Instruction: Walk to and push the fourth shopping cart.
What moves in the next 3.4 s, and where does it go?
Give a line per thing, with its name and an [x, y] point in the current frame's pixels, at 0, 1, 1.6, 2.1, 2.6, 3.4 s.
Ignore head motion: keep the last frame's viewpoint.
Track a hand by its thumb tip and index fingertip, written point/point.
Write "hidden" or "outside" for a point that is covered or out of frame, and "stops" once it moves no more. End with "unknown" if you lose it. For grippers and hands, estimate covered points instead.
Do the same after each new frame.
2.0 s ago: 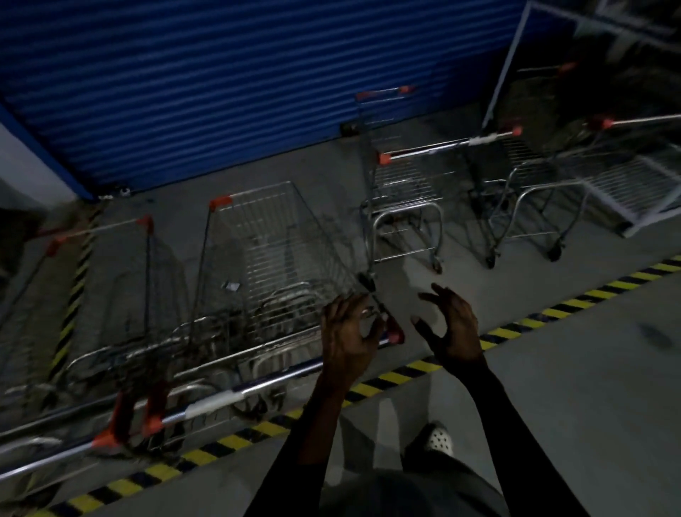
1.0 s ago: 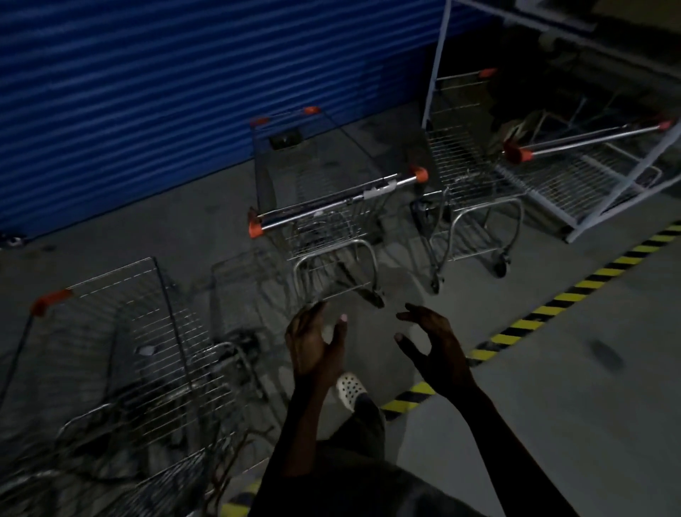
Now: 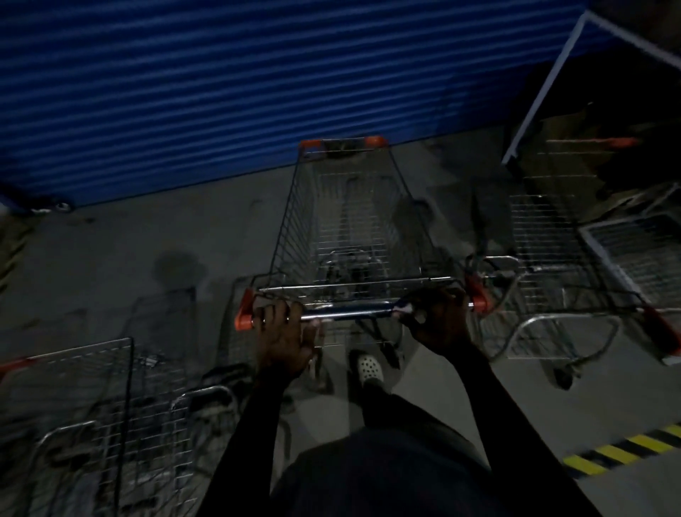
shopping cart with white label on handle: [351, 243] [338, 211] [326, 278] [317, 351] [315, 394] [318, 443]
left hand: [312, 319]/[295, 311] [295, 267]/[295, 273] [283, 428]/[278, 422] outside outside outside
right hand: [396, 305]/[403, 304] [374, 257]/[390, 259] [382, 395]/[403, 388] outside outside outside

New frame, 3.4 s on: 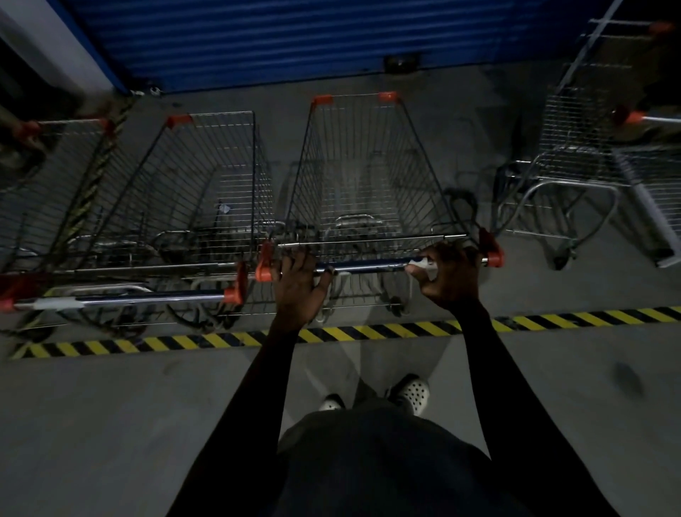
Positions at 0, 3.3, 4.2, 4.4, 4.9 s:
shopping cart with white label on handle: [367, 194] [358, 209] [358, 211] [357, 211] [353, 207]
left hand: [328, 268]/[314, 265] [215, 280]/[230, 273] [353, 277]/[351, 280] [353, 277]/[350, 280] [386, 280]/[380, 268]
right hand: [409, 262]/[423, 259] [405, 283]/[421, 279] [405, 284]/[419, 282] [405, 282]/[420, 282] [435, 293]/[447, 274]

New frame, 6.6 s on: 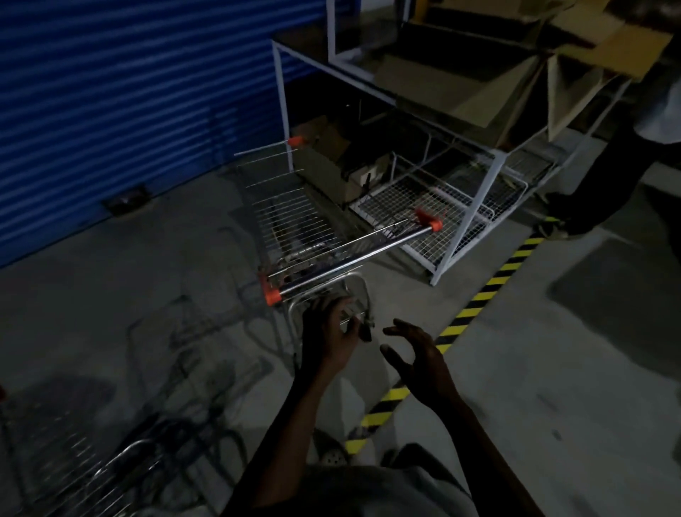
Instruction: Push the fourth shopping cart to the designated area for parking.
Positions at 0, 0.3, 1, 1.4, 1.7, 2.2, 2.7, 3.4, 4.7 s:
shopping cart with one orange front corner: [314, 229] [306, 231] [299, 247] [288, 252] [277, 240] [245, 222] [211, 220] [166, 230] [192, 285]
left hand: [351, 317]/[351, 302] [341, 262]/[336, 253] [343, 289]/[335, 307] [352, 294]/[337, 311] [337, 273]/[322, 290] [276, 247]/[258, 259] [208, 240]/[192, 256] [153, 254]/[130, 266] [193, 367]/[178, 389]
right hand: [382, 347]/[385, 331] [386, 297]/[384, 284] [390, 273]/[396, 269] [384, 278]/[397, 270] [366, 256]/[378, 250] [305, 230]/[320, 229] [240, 226]/[264, 230] [190, 231]/[203, 225] [261, 339]/[268, 321]

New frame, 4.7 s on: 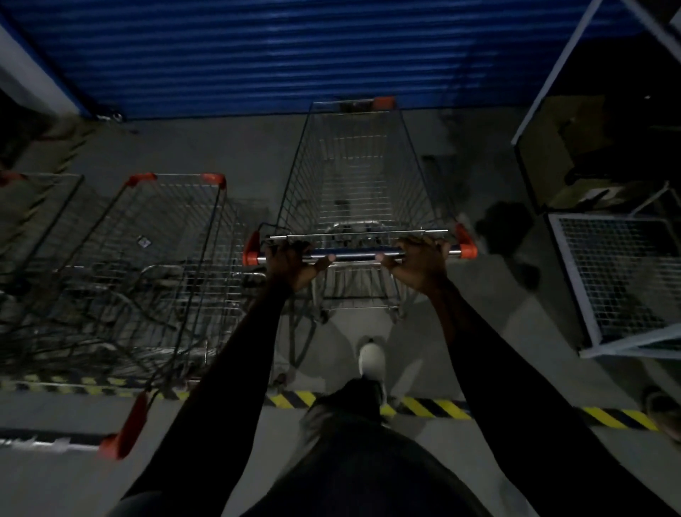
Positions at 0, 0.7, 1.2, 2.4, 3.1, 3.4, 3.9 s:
shopping cart with one orange front corner: [356, 192] [329, 272] [299, 324] [286, 349] [282, 350] [282, 354] [283, 359]
left hand: [322, 240]/[304, 249] [297, 359]/[278, 337] [266, 419]/[251, 389] [255, 457]/[242, 420] [253, 462]/[237, 431] [254, 464]/[239, 435] [251, 469]/[237, 441]
right hand: [378, 255]/[392, 250] [350, 359]/[377, 343] [329, 418]/[361, 405] [326, 447]/[358, 430] [326, 453]/[356, 438] [326, 457]/[355, 448] [327, 464]/[355, 454]

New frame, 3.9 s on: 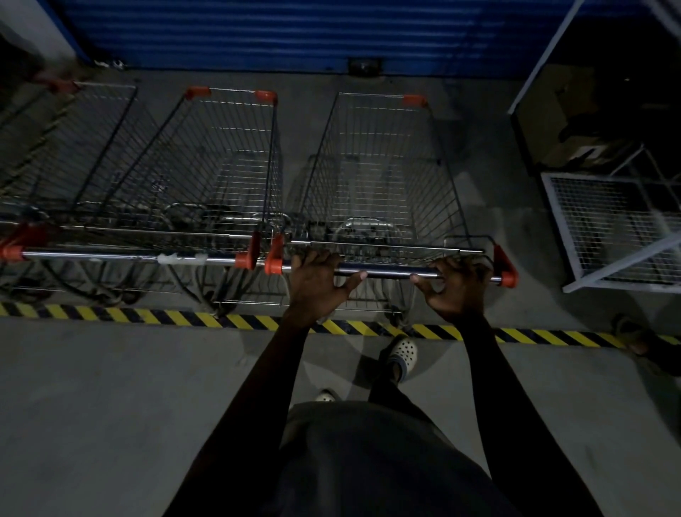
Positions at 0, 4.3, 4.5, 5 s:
left hand: [361, 272]/[337, 267] [245, 251]/[268, 229] [245, 250]/[268, 231] [318, 249]/[302, 242]

